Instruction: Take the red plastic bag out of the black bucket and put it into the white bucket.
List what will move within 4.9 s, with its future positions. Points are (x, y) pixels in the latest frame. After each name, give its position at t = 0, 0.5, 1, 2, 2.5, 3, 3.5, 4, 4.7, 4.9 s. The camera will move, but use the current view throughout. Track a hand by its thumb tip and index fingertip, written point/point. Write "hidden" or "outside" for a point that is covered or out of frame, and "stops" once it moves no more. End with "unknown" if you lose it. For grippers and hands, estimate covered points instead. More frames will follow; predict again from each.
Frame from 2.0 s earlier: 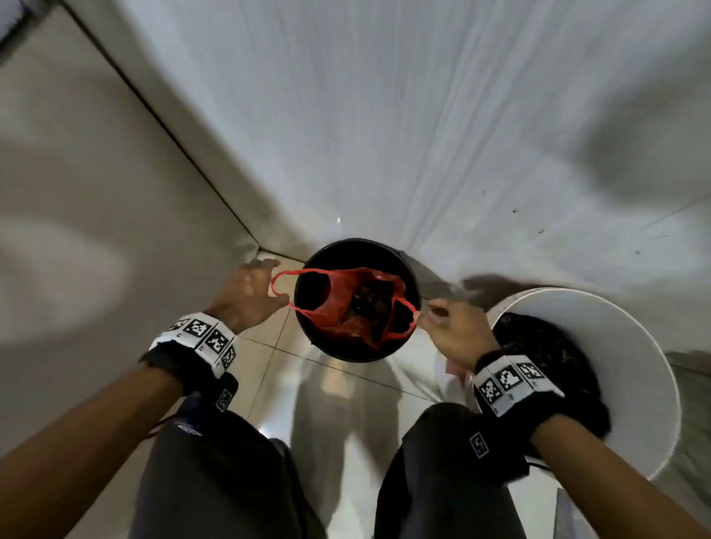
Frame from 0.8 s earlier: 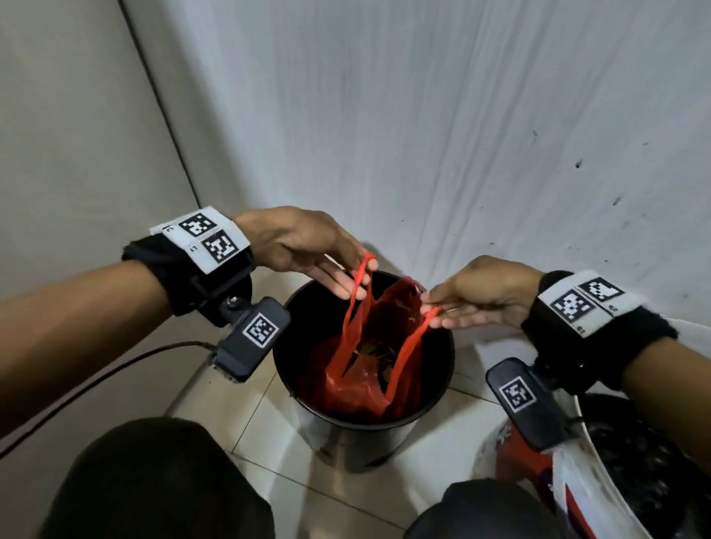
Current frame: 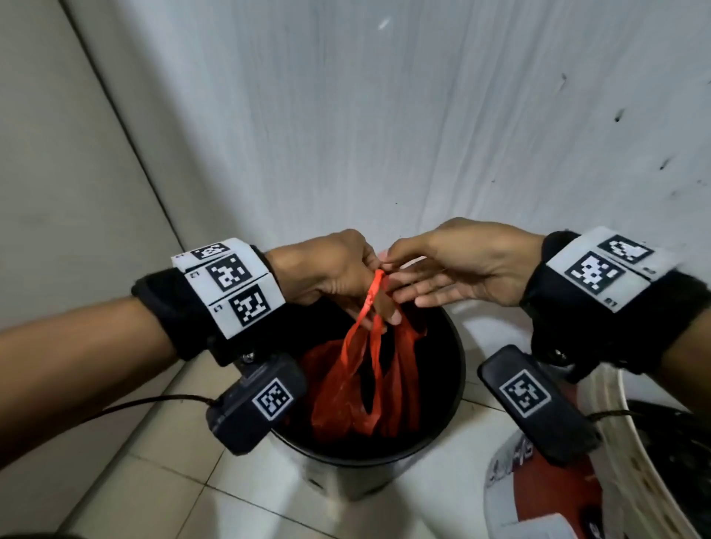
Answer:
red plastic bag: (364, 378) (353, 378) (344, 375) (338, 395) (337, 405) (335, 413) (335, 394) (340, 403) (344, 404) (347, 401)
left hand: (392, 328)/(386, 295) (362, 339)/(357, 290) (346, 333)/(347, 306) (299, 321)/(327, 334) (312, 302)/(289, 317) (322, 249)/(320, 308) (290, 306)/(323, 287) (319, 318)/(334, 304) (364, 343)/(360, 332) (367, 337)/(362, 331)
right hand: (375, 261)/(380, 271) (371, 311)/(351, 295) (347, 319)/(332, 286) (422, 311)/(432, 315) (439, 388)/(440, 391) (425, 313)/(440, 341) (410, 249)/(412, 256) (401, 280)/(402, 277) (375, 279)/(377, 286) (385, 260)/(386, 266)

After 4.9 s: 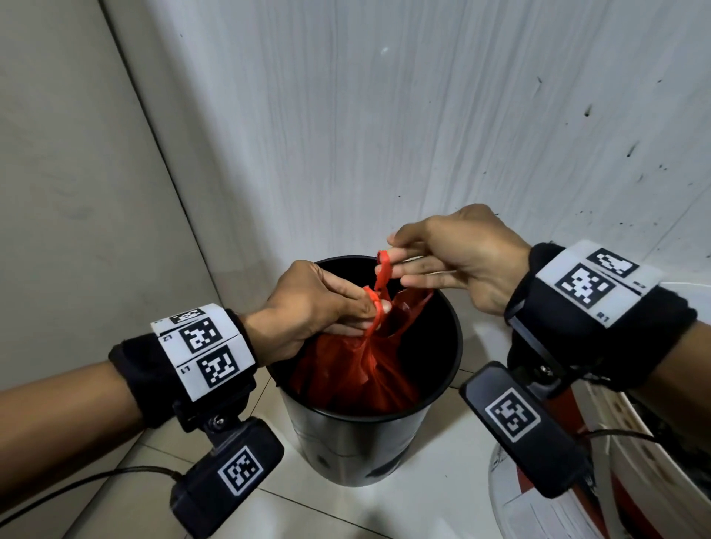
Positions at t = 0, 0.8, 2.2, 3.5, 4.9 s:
red plastic bag: (360, 365) (364, 366) (360, 369) (361, 373) (353, 379)
left hand: (376, 313)/(371, 309) (352, 315)/(343, 323) (319, 325)/(321, 336) (329, 305)/(308, 320) (321, 310)/(310, 322)
right hand: (391, 238)/(392, 246) (391, 286)/(375, 284) (337, 312)/(341, 318) (385, 336)/(393, 339) (399, 357)/(408, 332)

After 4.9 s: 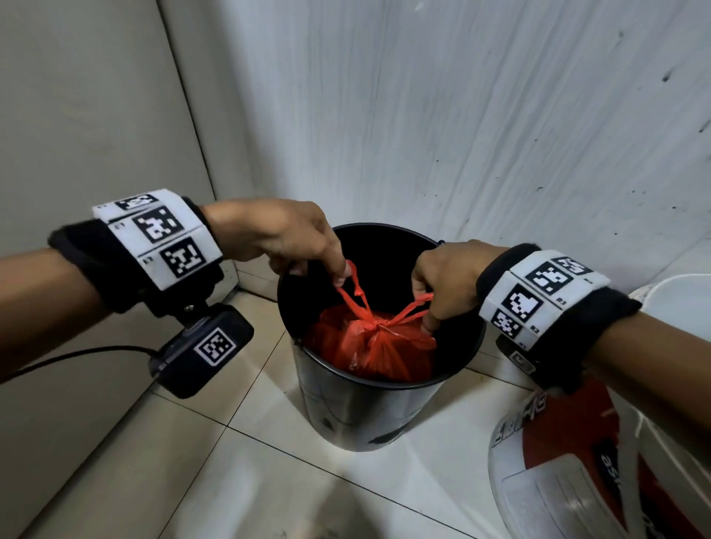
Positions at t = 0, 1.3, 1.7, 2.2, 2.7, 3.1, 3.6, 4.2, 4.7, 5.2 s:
left hand: (348, 272)/(336, 283) (349, 275)/(344, 272) (341, 288)/(338, 282) (314, 231)/(327, 225) unknown
right hand: (422, 327)/(432, 303) (421, 312)/(422, 306) (426, 305)/(426, 298) (405, 314)/(410, 282) unknown

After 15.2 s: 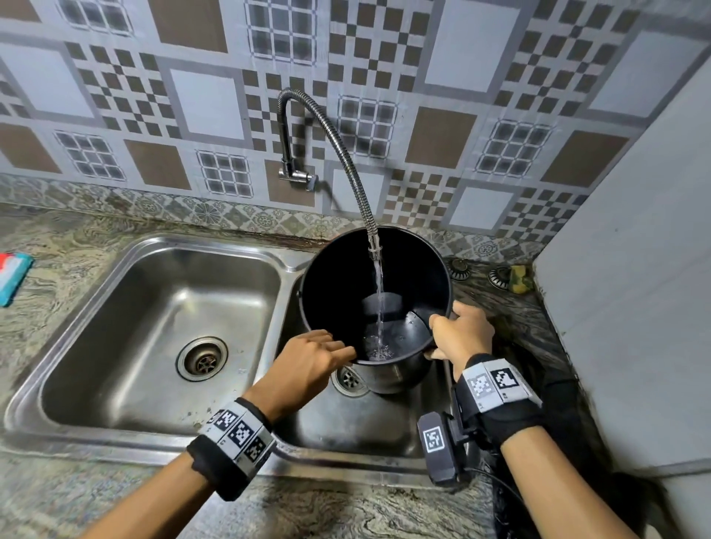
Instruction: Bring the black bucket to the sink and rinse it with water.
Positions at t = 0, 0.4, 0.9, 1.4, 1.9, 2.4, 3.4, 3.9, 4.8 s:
black bucket: (377, 307) (370, 290) (387, 290) (390, 294) (392, 291) (392, 294) (391, 302) (394, 307) (408, 309)
left hand: (343, 355)/(345, 365) (335, 334)/(342, 339) (361, 334)/(365, 329) (369, 314)/(374, 314) (384, 296)/(388, 295) (341, 314)/(350, 315) (351, 319)/(352, 323) (342, 319)/(342, 319) (341, 325)/(335, 327)
right hand: (434, 318)/(433, 307) (422, 280)/(422, 260) (422, 248)/(431, 215) (413, 231)/(428, 212) (409, 245)/(433, 232) (423, 244)/(440, 241) (412, 257)/(422, 224) (419, 274)/(436, 240) (390, 288)/(417, 255)

